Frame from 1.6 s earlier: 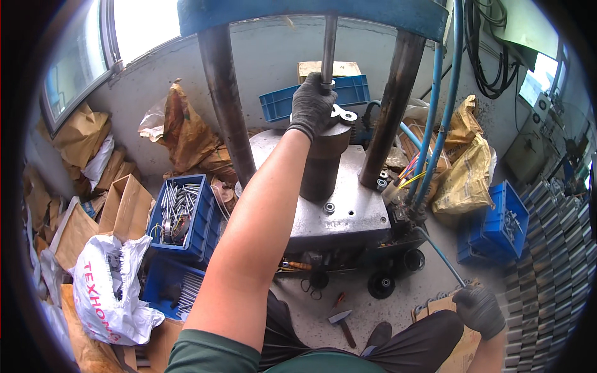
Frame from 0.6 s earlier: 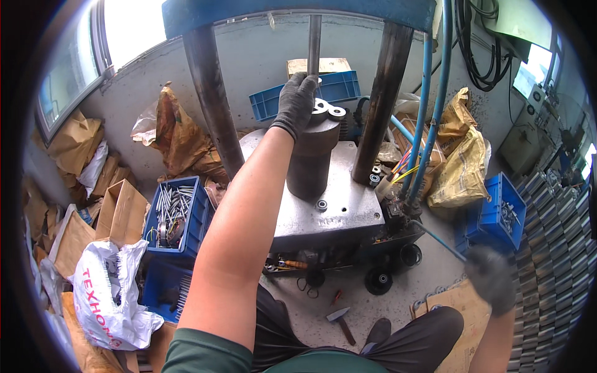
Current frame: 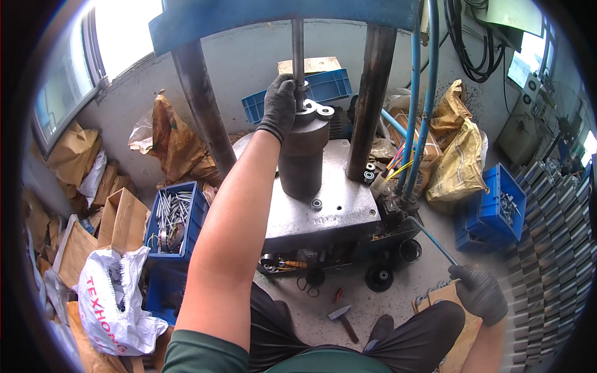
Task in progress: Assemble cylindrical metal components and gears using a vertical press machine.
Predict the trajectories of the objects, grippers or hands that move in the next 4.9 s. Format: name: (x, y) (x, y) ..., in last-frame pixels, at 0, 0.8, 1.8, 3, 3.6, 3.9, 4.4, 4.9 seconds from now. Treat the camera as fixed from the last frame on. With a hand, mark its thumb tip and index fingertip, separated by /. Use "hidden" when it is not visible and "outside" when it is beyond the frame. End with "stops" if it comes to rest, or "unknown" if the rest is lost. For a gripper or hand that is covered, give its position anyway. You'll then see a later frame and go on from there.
blue press lever with ball knob: (436, 243) (438, 247) (439, 247) (455, 207) (454, 190) (454, 190) (456, 200) (459, 243)
small ball bearing: (316, 204) (316, 204) (316, 204) (316, 204) (316, 204) (316, 204) (326, 218) (335, 231)
left hand: (292, 83)/(301, 80) (292, 86)/(303, 83) (293, 86)/(304, 83) (294, 88)/(306, 86) (271, 81)/(279, 79) (278, 78)/(279, 80) (325, 223)/(321, 207) (333, 239)/(331, 229)
right hand: (461, 283)/(454, 273) (456, 290)/(453, 281) (458, 288)/(454, 281) (500, 159)/(499, 155) (477, 120)/(482, 126) (481, 129)/(482, 127) (484, 145)/(493, 151) (423, 286)/(423, 276)

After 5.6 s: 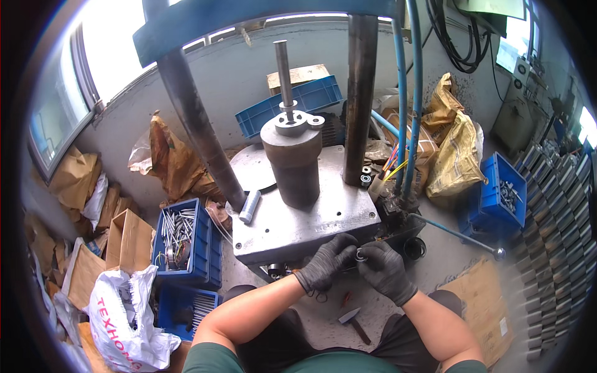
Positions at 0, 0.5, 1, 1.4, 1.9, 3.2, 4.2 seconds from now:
steel shaft with gear: (286, 95) (286, 95) (286, 95) (286, 95) (277, 94) (291, 91) (266, 97)
small ball bearing: (360, 255) (373, 252) (381, 252) (380, 253) (370, 252) hidden (309, 124)
left hand: (355, 249)/(354, 243) (314, 216)/(314, 203) (313, 216)/(315, 202) (339, 270)/(349, 261) (274, 104)/(264, 96) (301, 111)/(292, 103) (285, 95)/(279, 100)
right hand: (361, 264)/(362, 252) (371, 261)/(373, 251) (379, 259)/(381, 250) (378, 261)/(380, 252) (369, 261)/(370, 251) (314, 126)/(313, 118) (320, 131)/(318, 117)

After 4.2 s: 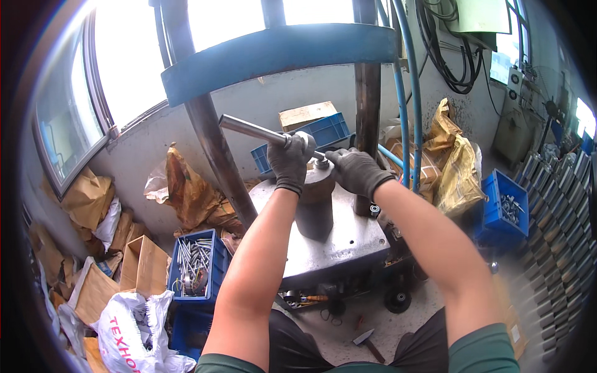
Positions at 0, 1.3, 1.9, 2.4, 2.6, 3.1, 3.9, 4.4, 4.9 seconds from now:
steel shaft with gear: (285, 140) (284, 128) (307, 114) (317, 115) (309, 114) stops
blue press lever with ball knob: (493, 268) (444, 209) (445, 211) (448, 241) (447, 247) (440, 248) (442, 256) stops
left hand: (300, 137)/(295, 142) (296, 126)/(291, 127) (324, 122)/(312, 116) (326, 120)/(317, 113) (319, 117)/(312, 113) stops
right hand: (331, 168)/(329, 156) (450, 150)/(452, 131) (449, 157)/(453, 152) (476, 230)/(476, 227) (475, 253)/(474, 250) (466, 269)/(461, 263) (468, 287)/(463, 283) (462, 294)/(463, 289) (464, 292)/(461, 286)

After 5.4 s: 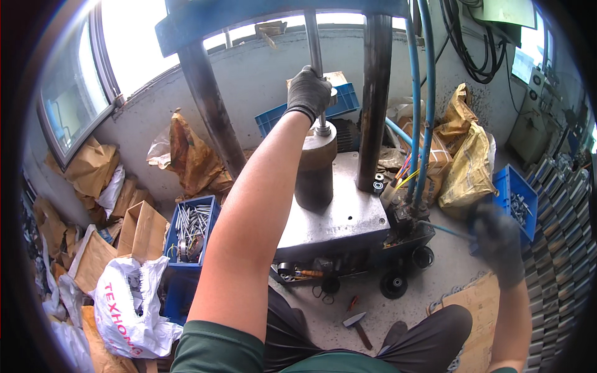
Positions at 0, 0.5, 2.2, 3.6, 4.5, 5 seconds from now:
steel shaft with gear: (319, 82) (320, 83) (322, 81) (317, 87) (337, 241) (320, 254)
blue press lever with ball knob: (450, 231) (453, 221) (447, 250) (458, 196) (464, 243) (464, 243)
small ball bearing: (322, 130) (323, 130) (325, 128) (324, 129) (360, 269) (331, 275)
left hand: (327, 83)/(320, 80) (328, 85)/(320, 81) (329, 82)/(321, 80) (326, 88)/(318, 87) (329, 222)/(337, 224) (311, 231)/(327, 243)
right hand: (482, 222)/(481, 215) (489, 193)/(486, 174) (463, 295)/(459, 285) (469, 132)/(478, 140) (443, 274)/(442, 269) (372, 288)/(373, 283)

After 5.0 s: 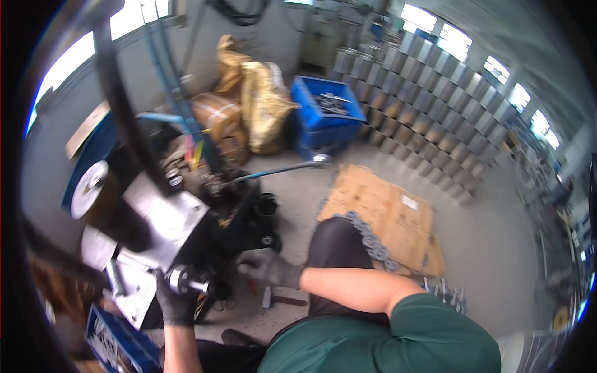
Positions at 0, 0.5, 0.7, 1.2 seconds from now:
steel shaft with gear: (181, 280) (241, 286) (259, 267) (447, 247)
left hand: (158, 267)/(177, 265) (240, 291)/(235, 270) (231, 278)/(230, 262) (257, 271)/(260, 258)
right hand: (240, 269)/(239, 263) (243, 282)/(240, 278) (268, 267)/(267, 261) (453, 244)/(456, 241)

